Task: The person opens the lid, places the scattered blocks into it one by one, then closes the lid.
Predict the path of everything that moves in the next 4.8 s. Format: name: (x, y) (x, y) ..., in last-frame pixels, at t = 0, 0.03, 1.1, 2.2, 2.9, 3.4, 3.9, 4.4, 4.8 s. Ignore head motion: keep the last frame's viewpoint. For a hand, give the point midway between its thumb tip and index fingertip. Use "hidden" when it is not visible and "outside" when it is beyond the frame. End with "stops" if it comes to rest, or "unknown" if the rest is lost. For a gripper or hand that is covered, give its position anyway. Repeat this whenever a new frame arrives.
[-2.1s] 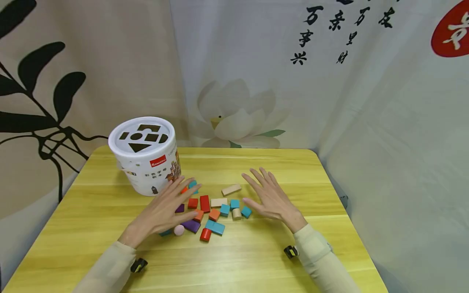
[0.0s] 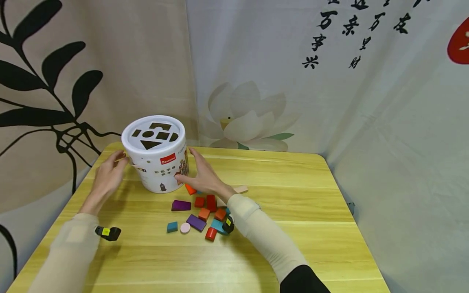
white printed toy bucket: (158, 163) (158, 163) (158, 163) (159, 163) (159, 163) (161, 163) (177, 156) (207, 153) (237, 153)
white shape-sorter lid: (153, 134) (153, 134) (153, 134) (153, 134) (153, 134) (157, 135) (173, 130) (205, 126) (239, 128)
left hand: (121, 151) (122, 151) (125, 155) (132, 118) (152, 118) (158, 123) (174, 118) (207, 114) (243, 114)
right hand: (180, 161) (179, 161) (172, 156) (173, 156) (172, 156) (174, 158) (188, 156) (217, 155) (247, 158)

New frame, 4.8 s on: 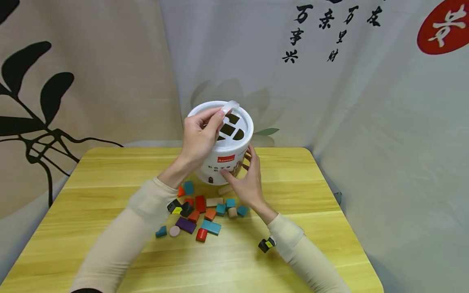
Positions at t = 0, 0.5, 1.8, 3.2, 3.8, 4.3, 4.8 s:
white printed toy bucket: (221, 152) (256, 158) (273, 182) stops
white shape-sorter lid: (221, 126) (260, 132) (279, 158) stops
left hand: (224, 112) (265, 121) (290, 146) (259, 138) (244, 143) (243, 156) (244, 157)
right hand: (232, 156) (266, 164) (282, 187) stops

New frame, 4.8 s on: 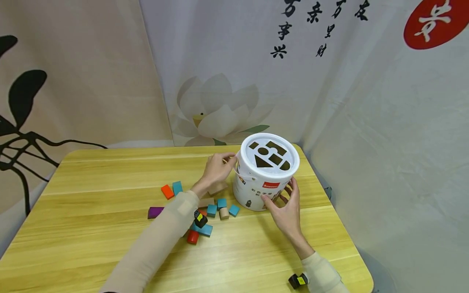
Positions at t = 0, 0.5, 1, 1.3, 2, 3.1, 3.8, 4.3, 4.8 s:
white shape-sorter lid: (270, 155) (270, 155) (270, 155) (270, 155) (270, 155) (270, 149) (260, 134) (224, 138) (164, 145)
left hand: (234, 156) (235, 140) (255, 151) (261, 165) (264, 177) (268, 172) (251, 153) (217, 160) (163, 169)

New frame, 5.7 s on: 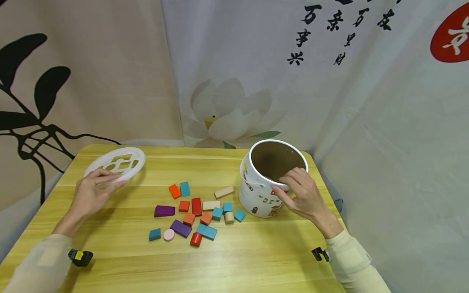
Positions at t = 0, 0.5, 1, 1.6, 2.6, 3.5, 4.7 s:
white shape-sorter lid: (116, 165) (111, 173) (113, 176) (113, 177) stops
magenta-purple wooden block: (165, 211) (165, 211) (165, 211) (165, 211) (165, 211) (164, 212) (181, 188)
left hand: (119, 179) (117, 185) (123, 192) (125, 194) (158, 198) (163, 213) (180, 190)

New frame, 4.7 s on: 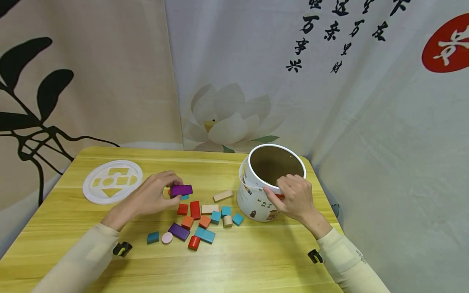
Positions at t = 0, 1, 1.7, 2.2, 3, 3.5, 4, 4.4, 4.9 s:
magenta-purple wooden block: (181, 190) (242, 157) (275, 158) hidden hidden hidden hidden hidden hidden
left hand: (179, 192) (238, 159) (272, 160) (276, 162) (270, 160) (232, 165) (194, 176) (181, 184) (174, 193)

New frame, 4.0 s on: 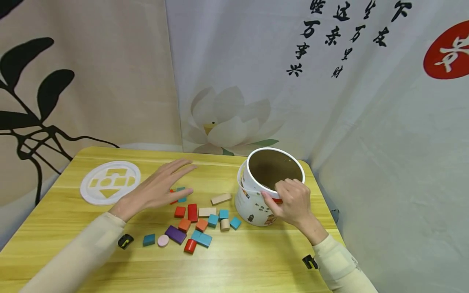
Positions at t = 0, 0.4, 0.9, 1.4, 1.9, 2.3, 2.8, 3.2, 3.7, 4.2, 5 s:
bright orange wooden block: (172, 195) (172, 195) (170, 196) (169, 199) (166, 202) (164, 199) (169, 190) (187, 181) (215, 172) (240, 165) (266, 164)
left hand: (192, 178) (179, 186) (172, 195) (169, 199) (166, 204) (163, 202) (169, 191) (187, 183) (214, 174) (239, 167) (264, 166)

